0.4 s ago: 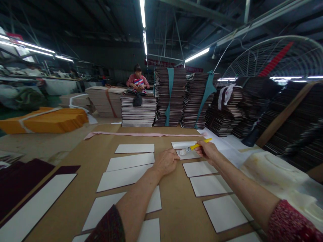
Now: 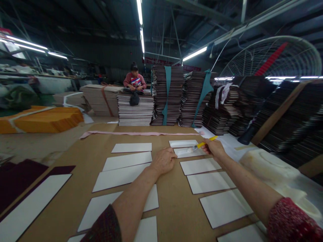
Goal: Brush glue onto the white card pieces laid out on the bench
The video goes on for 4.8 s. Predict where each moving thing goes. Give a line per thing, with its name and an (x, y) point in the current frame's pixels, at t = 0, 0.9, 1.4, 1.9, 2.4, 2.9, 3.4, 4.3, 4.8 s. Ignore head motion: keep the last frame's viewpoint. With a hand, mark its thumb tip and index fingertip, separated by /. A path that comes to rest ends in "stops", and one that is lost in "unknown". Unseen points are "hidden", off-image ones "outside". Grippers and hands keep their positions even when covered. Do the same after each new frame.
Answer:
yellow-handled glue brush: hidden (216, 145) (205, 158) (211, 159) (228, 156) (234, 162) (222, 174) (238, 173) (253, 172)
left hand: (172, 159)/(178, 159) (174, 162)/(180, 164) (175, 167)/(183, 168) (176, 169)/(182, 169) (177, 168)/(182, 169) (180, 164)/(180, 163) (183, 194)/(195, 194) (186, 201)/(193, 195) (186, 200)/(193, 192)

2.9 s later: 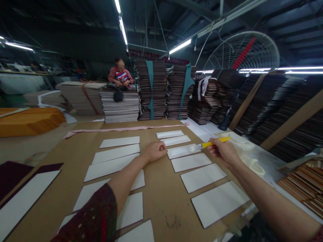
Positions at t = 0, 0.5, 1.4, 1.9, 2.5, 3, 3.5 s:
yellow-handled glue brush: (207, 144) (198, 154) (210, 152) (221, 150) (210, 172) (218, 169) (239, 163)
left hand: (165, 151)/(165, 151) (165, 173)/(176, 172) (168, 178)/(175, 174) (168, 178)/(175, 172) (182, 210)/(190, 198) (181, 208)/(190, 201) (182, 208)/(190, 201)
right hand: (210, 139)/(209, 144) (199, 149)/(198, 153) (210, 147)/(211, 156) (222, 146)/(222, 155) (213, 165)/(212, 170) (219, 162)/(219, 170) (239, 157)/(239, 169)

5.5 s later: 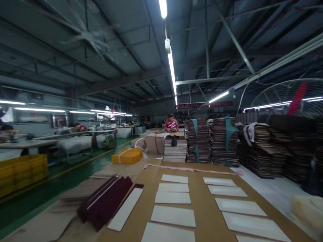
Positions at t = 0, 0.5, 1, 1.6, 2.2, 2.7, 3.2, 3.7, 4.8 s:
yellow-handled glue brush: hidden hidden (224, 187) (194, 176) (197, 176) (186, 173) (187, 173) (183, 171) (175, 172)

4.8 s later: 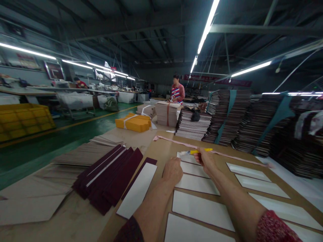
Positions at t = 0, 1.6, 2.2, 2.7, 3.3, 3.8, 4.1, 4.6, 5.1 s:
yellow-handled glue brush: (195, 152) (217, 156) (214, 155) (195, 160) (202, 162) (219, 163) (196, 159) (205, 165) (224, 168)
left hand: (177, 166)/(180, 165) (176, 166)/(179, 165) (169, 162)/(172, 161) (171, 180)/(178, 174) stops
right hand: (197, 148)/(196, 152) (217, 153)/(219, 160) (216, 152)/(215, 155) (197, 157)/(196, 160) (203, 159)/(202, 166) (219, 159)/(219, 167) (199, 155)/(197, 159) (207, 161)/(206, 168) (224, 163)/(226, 171)

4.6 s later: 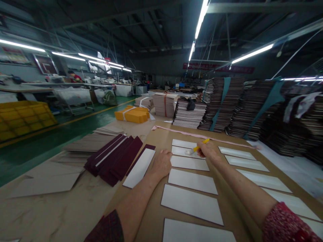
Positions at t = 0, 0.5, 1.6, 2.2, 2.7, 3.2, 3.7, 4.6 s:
yellow-handled glue brush: (197, 148) (213, 149) (187, 156) (212, 159) (221, 155) (216, 157) (193, 170) (188, 172)
left hand: (167, 160)/(173, 158) (168, 160)/(173, 158) (169, 164)/(169, 163) (168, 164)/(170, 162) (168, 164)/(170, 162) (169, 167)/(169, 169) (167, 183)/(171, 185) (167, 184)/(171, 187)
right hand: (199, 145)/(198, 151) (214, 145)/(215, 152) (188, 152)/(187, 155) (213, 154)/(212, 162) (221, 152)/(221, 156) (219, 153)/(217, 154) (195, 166)/(193, 167) (189, 166)/(188, 171)

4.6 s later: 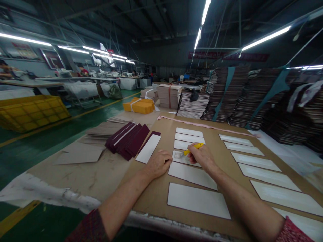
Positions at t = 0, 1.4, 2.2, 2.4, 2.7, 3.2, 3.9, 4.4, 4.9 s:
yellow-handled glue brush: (188, 151) (214, 157) (210, 151) (214, 150) (250, 143) (249, 131) (238, 132) (251, 134) (263, 136)
left hand: (171, 160)/(174, 163) (172, 160)/(173, 163) (170, 160)/(173, 162) (171, 160)/(174, 161) (168, 155)/(170, 156) (209, 141)/(215, 141) (217, 141)/(221, 140) stops
right hand: (189, 146)/(188, 151) (216, 152)/(217, 161) (215, 146)/(213, 148) (217, 147)/(214, 148) (257, 139)/(252, 140) (251, 128)/(250, 131) (239, 129)/(237, 131) (250, 131)/(250, 134) (263, 133)/(264, 137)

